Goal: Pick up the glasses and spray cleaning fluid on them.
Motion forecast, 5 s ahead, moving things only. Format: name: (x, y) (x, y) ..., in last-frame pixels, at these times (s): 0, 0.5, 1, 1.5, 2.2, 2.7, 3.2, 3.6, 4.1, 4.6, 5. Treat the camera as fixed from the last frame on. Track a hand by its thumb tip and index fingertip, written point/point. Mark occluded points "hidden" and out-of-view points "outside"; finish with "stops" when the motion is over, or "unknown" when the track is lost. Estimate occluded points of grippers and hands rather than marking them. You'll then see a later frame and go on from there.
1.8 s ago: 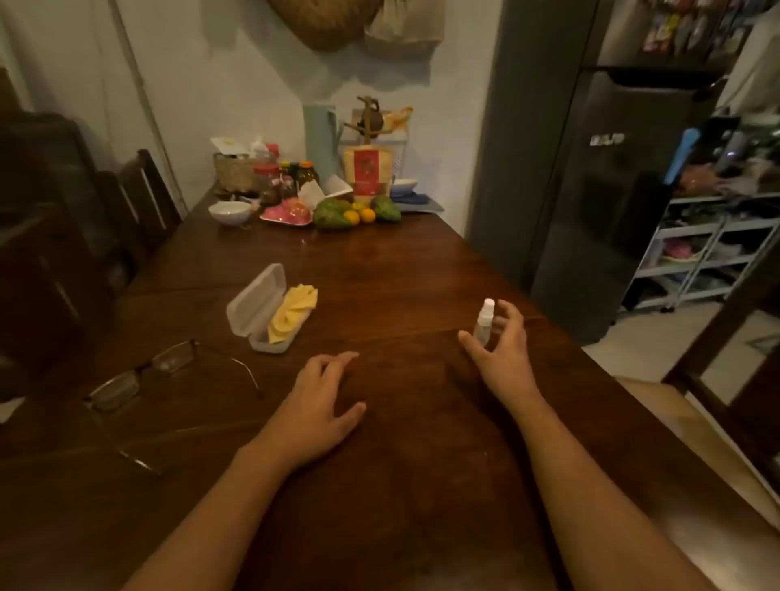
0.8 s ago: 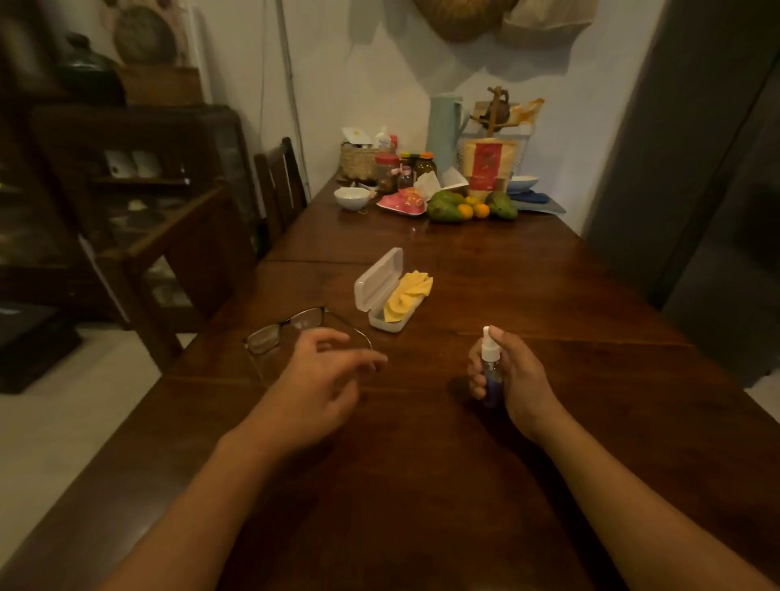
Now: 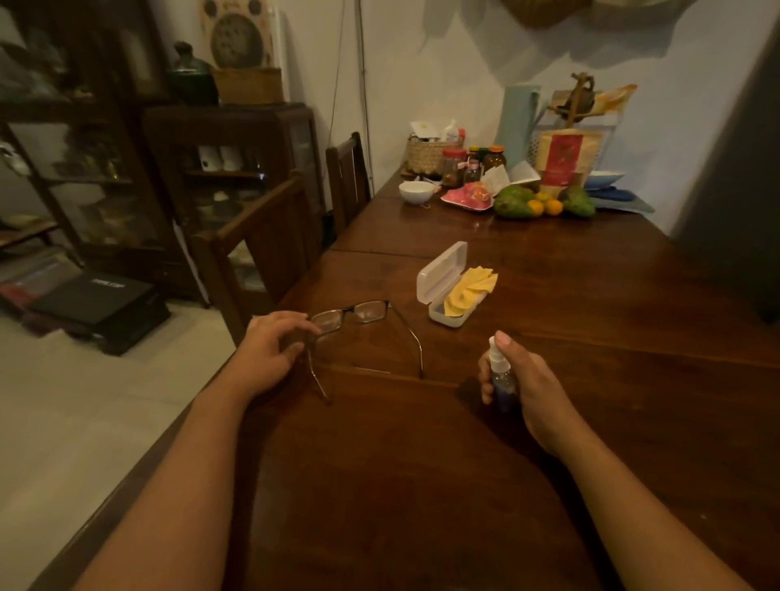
dark-framed eyeglasses: (349, 313) (355, 313) (437, 324) (470, 333) (460, 327) (462, 329) (460, 331) (421, 330) (423, 335) (420, 334) (407, 357)
small spray bottle: (501, 374) (475, 378) (467, 372) (463, 365) (476, 361) (507, 357) (509, 352) (495, 375) (511, 367) (499, 376) (501, 376)
left hand: (301, 346)/(323, 331) (327, 328)/(332, 314) (386, 336)/(399, 324) (431, 344)/(436, 345) (418, 341)/(425, 339) (416, 344)/(423, 344) (418, 342)/(424, 346) (395, 366)/(405, 359) (365, 330)/(428, 306) (412, 331)/(429, 332) (400, 360)/(415, 357)
right hand: (489, 327)/(478, 378) (460, 337)/(462, 394) (449, 332)/(458, 385) (456, 333)/(450, 369) (472, 319)/(469, 371) (509, 320)/(502, 363) (505, 319)/(501, 367) (483, 331)/(487, 386) (508, 327)/(495, 381) (493, 330)/(481, 386) (498, 332)/(482, 386)

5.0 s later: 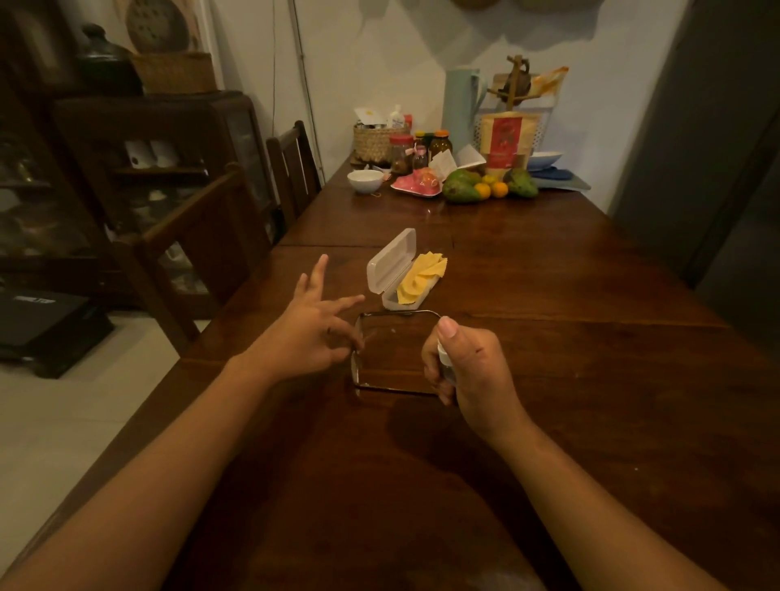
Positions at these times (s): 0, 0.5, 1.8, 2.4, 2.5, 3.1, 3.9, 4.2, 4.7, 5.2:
dark-framed eyeglasses: (358, 350) (358, 346) (395, 340) (376, 341) (374, 341) (375, 342) (359, 343) (345, 339) stops
small spray bottle: (445, 361) (423, 383) hidden hidden hidden hidden (459, 336) (470, 323) (484, 320) (488, 312)
left hand: (352, 353)/(367, 349) (345, 354)/(352, 335) (388, 354)/(395, 342) (380, 339)/(374, 340) (378, 337)/(373, 339) (378, 337)/(374, 339) (359, 343)/(359, 341) (343, 344)/(345, 345) (342, 342)/(344, 338) (340, 340)/(341, 336)
right hand: (438, 318)/(428, 373) (412, 346)/(421, 397) (420, 324)/(427, 369) (400, 338)/(416, 392) (390, 344)/(408, 398) (385, 346)/(406, 394) (456, 310)/(435, 328) (463, 313)/(449, 312) (469, 322)/(469, 304) (476, 323)/(484, 293)

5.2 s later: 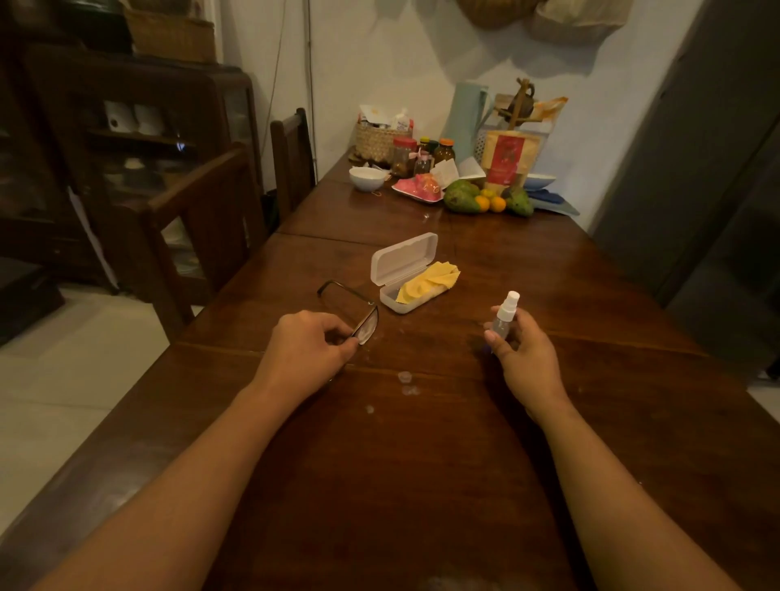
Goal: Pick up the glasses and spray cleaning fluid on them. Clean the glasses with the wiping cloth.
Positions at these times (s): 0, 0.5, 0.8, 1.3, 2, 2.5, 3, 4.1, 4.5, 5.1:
dark-framed eyeglasses: (360, 331) (360, 330) (359, 328) (358, 324) (361, 318) (375, 323) (350, 333) (346, 335) (347, 335) (359, 322)
small spray bottle: (502, 322) (533, 323) (548, 323) stops
yellow wiping cloth: (429, 281) (429, 281) (429, 281) (415, 286) (432, 254) (406, 322) (381, 303) (379, 338) (382, 339) (387, 341)
left hand: (354, 336)/(355, 332) (356, 337)/(356, 331) (354, 333)/(353, 324) (353, 328)/(355, 321) (353, 323)/(355, 314) (373, 328)/(378, 319) (360, 313)/(361, 308) (358, 315)/(363, 309) (360, 313)/(364, 307) (364, 313)/(368, 309)
right hand: (489, 332)/(498, 302) (521, 335)/(530, 306) (519, 318)/(546, 275) (410, 273)/(424, 268) (448, 239)/(440, 234) (418, 300)/(412, 285) (400, 328)/(383, 294) (385, 345)/(373, 302) (383, 343)/(376, 301) (399, 327)/(398, 290)

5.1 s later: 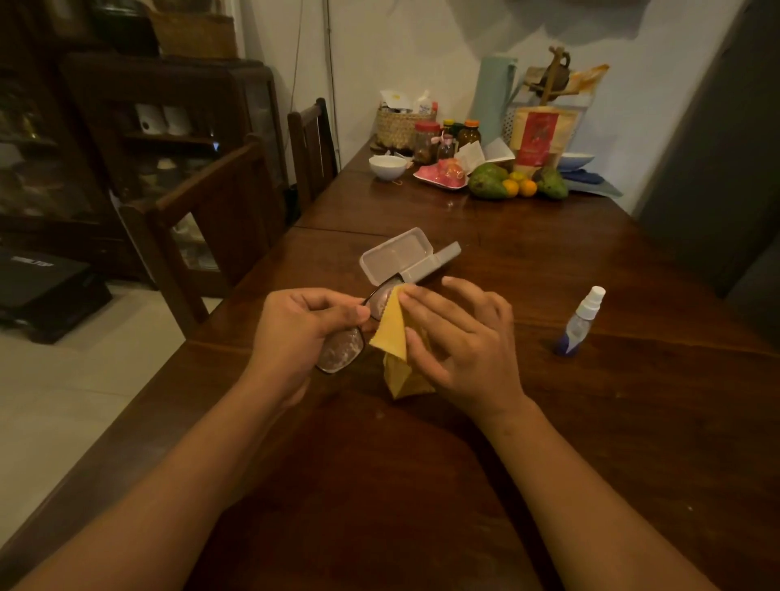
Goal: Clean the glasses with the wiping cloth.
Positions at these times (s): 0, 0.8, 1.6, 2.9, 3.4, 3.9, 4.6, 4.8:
dark-framed eyeglasses: (363, 322) (369, 337) (365, 333) (351, 308) (350, 309) (354, 309) stops
yellow wiping cloth: (397, 341) (397, 366) (392, 349) (361, 344) (350, 368) (341, 365) (356, 377) (343, 385)
left hand: (369, 312)/(372, 308) (375, 317)/(373, 322) (369, 310)/(368, 320) (350, 293)/(349, 308) (351, 292)/(350, 305) (352, 294)/(348, 302) (359, 297)/(357, 306) (361, 298)/(358, 307)
right hand: (408, 327)/(407, 286) (397, 329)/(390, 309) (404, 321)/(394, 286) (360, 376)/(336, 344) (371, 365)/(349, 324) (360, 372)/(342, 321) (372, 368)/(352, 341) (364, 370)/(343, 340)

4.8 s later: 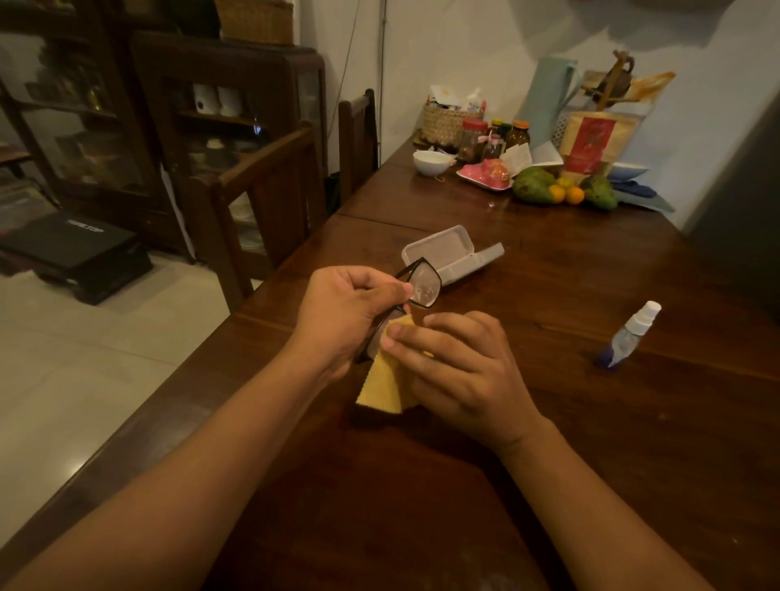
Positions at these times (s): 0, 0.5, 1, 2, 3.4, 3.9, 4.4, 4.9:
dark-framed eyeglasses: (406, 303) (403, 303) (402, 306) (416, 332) (410, 323) (413, 332) (405, 336) (409, 324)
yellow wiping cloth: (388, 372) (389, 379) (405, 379) (444, 352) (436, 345) (444, 342) (435, 336) (460, 347)
left hand: (411, 289)/(409, 297) (406, 284)/(404, 296) (407, 284)/(403, 295) (427, 309)/(423, 314) (417, 302)/(417, 306) (425, 310)/(423, 314) (419, 308)/(419, 311) (414, 303)/(415, 308)
right hand: (408, 359)/(392, 328) (405, 367)/(392, 338) (425, 359)/(409, 335) (456, 315)/(451, 292) (453, 322)/(447, 290) (450, 324)/(448, 283) (442, 331)/(433, 298) (463, 327)/(450, 300)

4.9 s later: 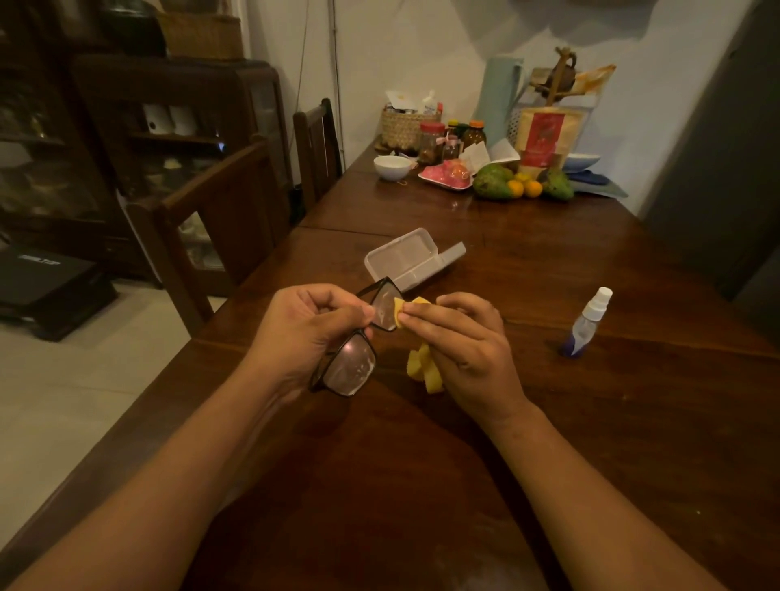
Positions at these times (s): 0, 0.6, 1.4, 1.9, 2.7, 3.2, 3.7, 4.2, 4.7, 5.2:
dark-framed eyeglasses: (367, 334) (357, 361) (273, 344) (344, 298) (387, 315) (392, 317) (390, 319) (390, 317) (391, 320) (389, 314)
yellow wiping cloth: (422, 351) (436, 351) (439, 346) (405, 333) (364, 325) (371, 332) (381, 334) (368, 323) (363, 329) (372, 323)
left hand: (370, 312)/(371, 317) (369, 350)/(367, 350) (370, 319)/(369, 331) (308, 271)/(323, 255) (332, 288)/(345, 272) (338, 293)/(349, 279) (332, 292)/(343, 279) (339, 294)/(351, 280) (338, 294)/(350, 281) (337, 294)/(345, 277)
right hand: (424, 331)/(408, 305) (444, 317)/(431, 292) (452, 308)/(444, 293) (415, 302)/(410, 281) (377, 338)/(361, 307) (387, 342)/(370, 312) (390, 342)/(380, 319) (374, 343)/(364, 308) (374, 346)/(359, 313) (381, 342)/(370, 307)

